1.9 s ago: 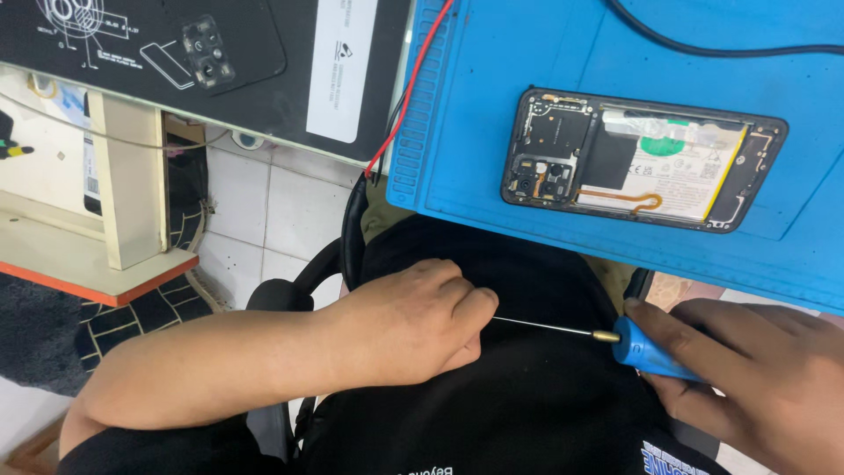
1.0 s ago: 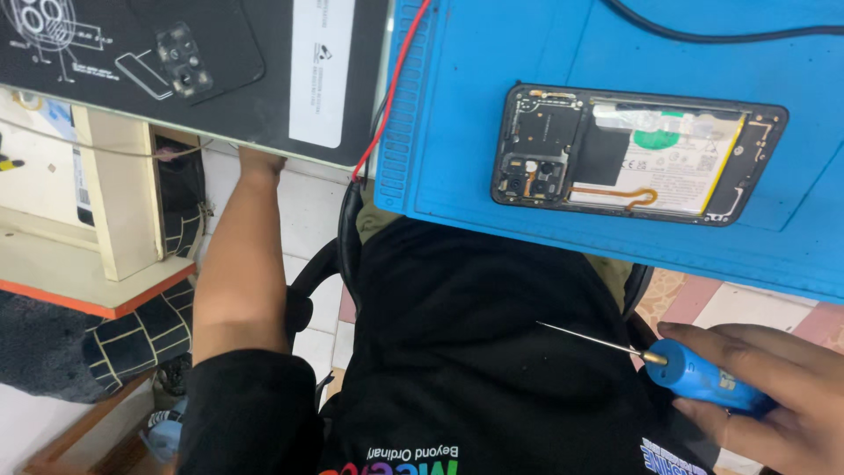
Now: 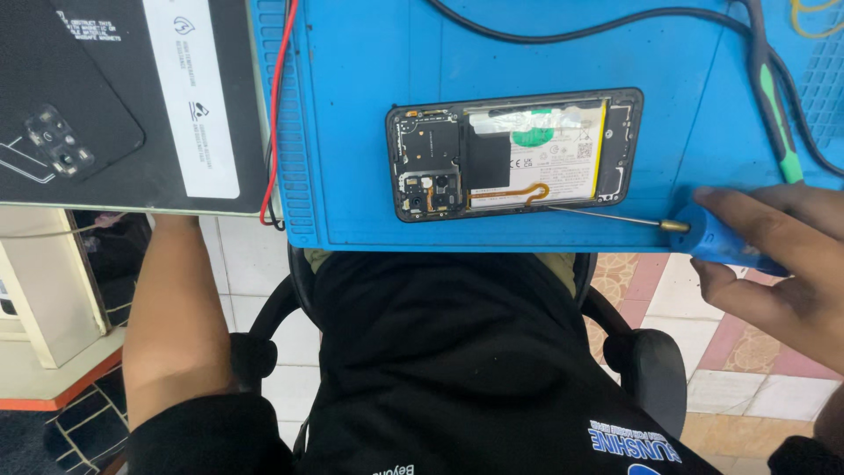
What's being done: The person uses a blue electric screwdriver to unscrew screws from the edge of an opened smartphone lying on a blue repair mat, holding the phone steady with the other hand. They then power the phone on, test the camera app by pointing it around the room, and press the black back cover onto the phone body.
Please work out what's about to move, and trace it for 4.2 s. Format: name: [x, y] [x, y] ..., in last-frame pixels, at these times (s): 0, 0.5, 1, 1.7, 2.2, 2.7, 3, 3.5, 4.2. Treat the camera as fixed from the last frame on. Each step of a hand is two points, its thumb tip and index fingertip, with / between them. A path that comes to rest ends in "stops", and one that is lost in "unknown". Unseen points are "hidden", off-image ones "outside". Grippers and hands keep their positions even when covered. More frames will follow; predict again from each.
blue electric screwdriver: [712, 237] [708, 232] [706, 226] [700, 228] [690, 227] [681, 226] [681, 227] [672, 226] [699, 264]
left hand: [222, 121]/[197, 92] [291, 291]/[275, 275] [444, 228]/[394, 113] [450, 218]/[391, 92] [448, 218]/[392, 91] [448, 219]/[394, 96] [449, 218]/[395, 95] [449, 219]/[391, 100] [476, 287]/[468, 207]
right hand: [709, 269]/[709, 195] [704, 260]/[702, 188] [701, 248]/[698, 182] [700, 248]/[693, 185] [688, 250]/[678, 184] [678, 251]/[671, 184] [677, 252]/[671, 184] [671, 252]/[661, 188] [689, 294]/[681, 213]

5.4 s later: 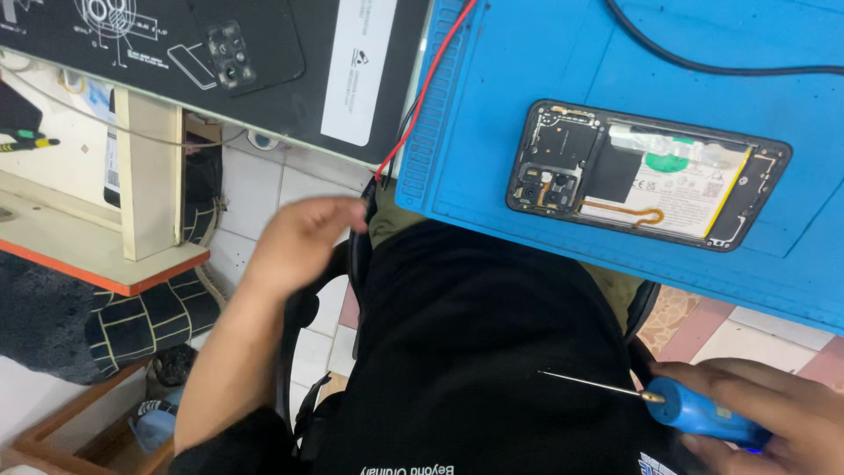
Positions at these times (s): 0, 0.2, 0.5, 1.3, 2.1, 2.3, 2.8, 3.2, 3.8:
blue electric screwdriver: [694, 412] [677, 394] [658, 406] [734, 418] outside outside outside [841, 322] [830, 317]
left hand: [358, 211]/[364, 213] [314, 127]/[312, 128] [330, 85]/[310, 68] [346, 67]/[332, 52] [357, 235]/[344, 233] [435, 344]/[429, 296] [568, 241]/[609, 90] [570, 237]/[600, 87] [571, 235]/[599, 88]
right hand: [695, 440]/[667, 370] [678, 431]/[651, 363] [652, 439]/[636, 378] [721, 449]/[727, 377] outside outside [840, 355]/outside [824, 350]/outside [815, 349]/[833, 274]

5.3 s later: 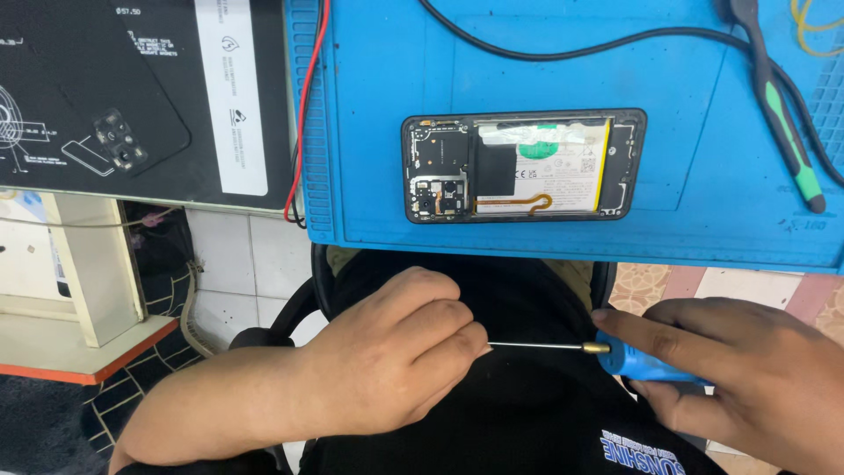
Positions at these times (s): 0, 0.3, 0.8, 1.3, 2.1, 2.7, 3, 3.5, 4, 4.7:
blue electric screwdriver: [636, 360] [628, 370] [714, 336] [647, 169] [652, 156] [665, 154] [653, 147] [635, 142] [645, 147] hidden
left hand: [481, 360]/[481, 340] [451, 380]/[456, 356] [303, 271]/[301, 292] [236, 162]/[241, 169] [244, 137]/[225, 122] [254, 162]/[254, 163] [256, 164]/[259, 164] [258, 167]/[263, 168] [269, 164]/[271, 164] [311, 177]/[303, 156]
right hand: [649, 394]/[604, 314] [643, 404]/[591, 328] [702, 360]/[681, 278] [653, 204]/[639, 118] [656, 192]/[642, 110] [668, 191]/[659, 109] [656, 186]/[645, 104] [638, 177]/[621, 94] [642, 187]/[639, 96] outside

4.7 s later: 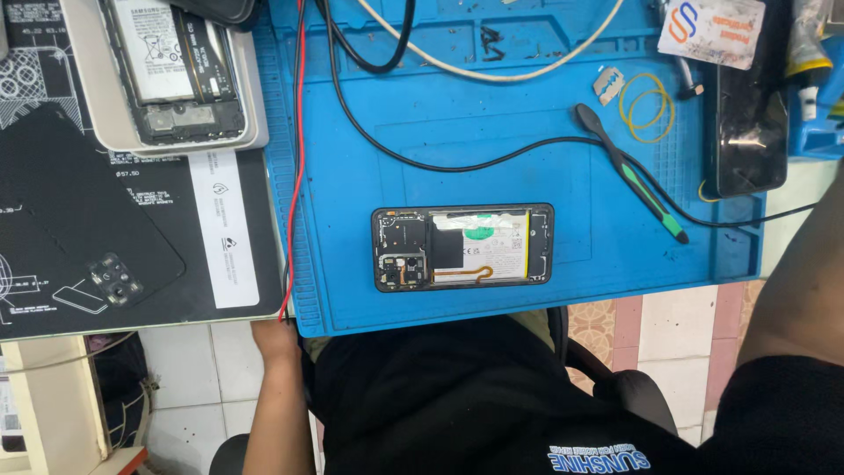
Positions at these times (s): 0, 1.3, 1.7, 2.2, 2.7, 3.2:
slim metal precision screwdriver: [684, 71] [684, 71] [684, 71] [672, 109] [658, 150] [642, 195]
left hand: [284, 273]/[272, 255] [422, 326]/[389, 250] [427, 298]/[366, 185] [431, 298]/[374, 199] [437, 300]/[382, 199] [438, 300]/[381, 199]
right hand: [774, 33]/[775, 25] [693, 99]/[701, 93] [683, 144]/[694, 135] [687, 81]/[677, 55] [770, 119]/[761, 98] [660, 198]/[664, 191]

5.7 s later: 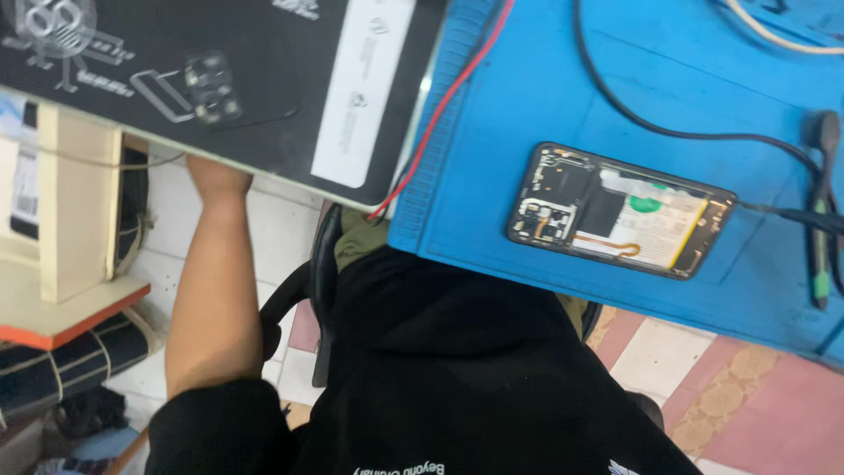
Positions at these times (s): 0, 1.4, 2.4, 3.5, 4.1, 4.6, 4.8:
black smartphone with open back: [620, 211] [551, 219] stops
slim metal precision screwdriver: [815, 219] [787, 229] [768, 219] [812, 223] [816, 229] [801, 229] [791, 243]
left hand: [256, 102]/[240, 91] [520, 270]/[550, 150] [527, 258]/[542, 113] stops
right hand: [799, 221]/[793, 235] [798, 255]/[827, 246] [768, 260]/[812, 249] [823, 248]/[824, 198] [805, 247]/[829, 224] [813, 258]/[835, 238] [777, 274]/[810, 263]

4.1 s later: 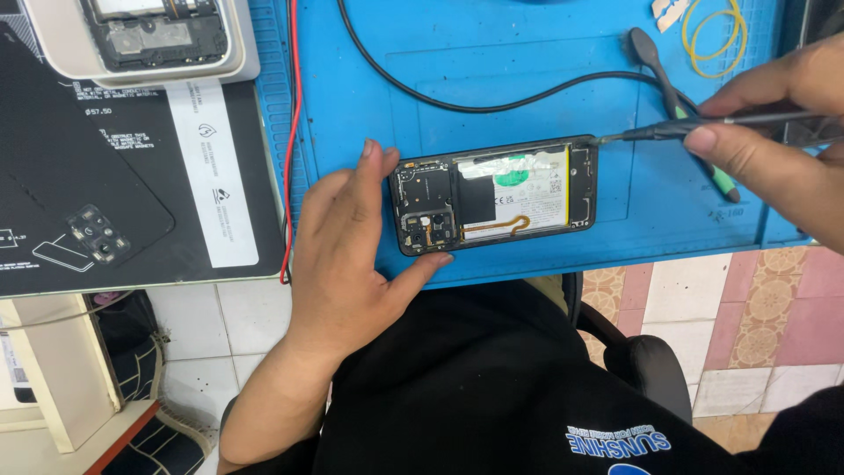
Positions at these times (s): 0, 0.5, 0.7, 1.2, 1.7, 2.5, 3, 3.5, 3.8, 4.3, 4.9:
black smartphone with open back: [493, 195] [494, 194] [495, 195] [492, 196] [493, 197] [492, 196] [506, 213] [565, 109] [538, 87] [536, 59] [516, 73]
slim metal precision screwdriver: [699, 127] [690, 130] [688, 147] [604, 140] [600, 136] [593, 131] [627, 158] [668, 192] [698, 216] stops
left hand: [443, 255]/[370, 142] [444, 259]/[377, 144] [443, 259]/[376, 139] [438, 258]/[374, 140] [441, 259]/[377, 140] [443, 259]/[379, 143] [457, 273]/[390, 127] [536, 265]/[417, 58] [551, 243]/[502, 91] [449, 164]/[487, 93] [422, 167]/[489, 110]
right hand: [695, 148]/[710, 117] [709, 154]/[723, 127] [690, 180]/[711, 158] [618, 161]/[619, 143] [594, 153]/[577, 108] [611, 130]/[606, 92] [520, 274]/[502, 149] [689, 175]/[505, 114] [662, 123]/[514, 122] [545, 158]/[548, 97] [514, 172]/[538, 99]

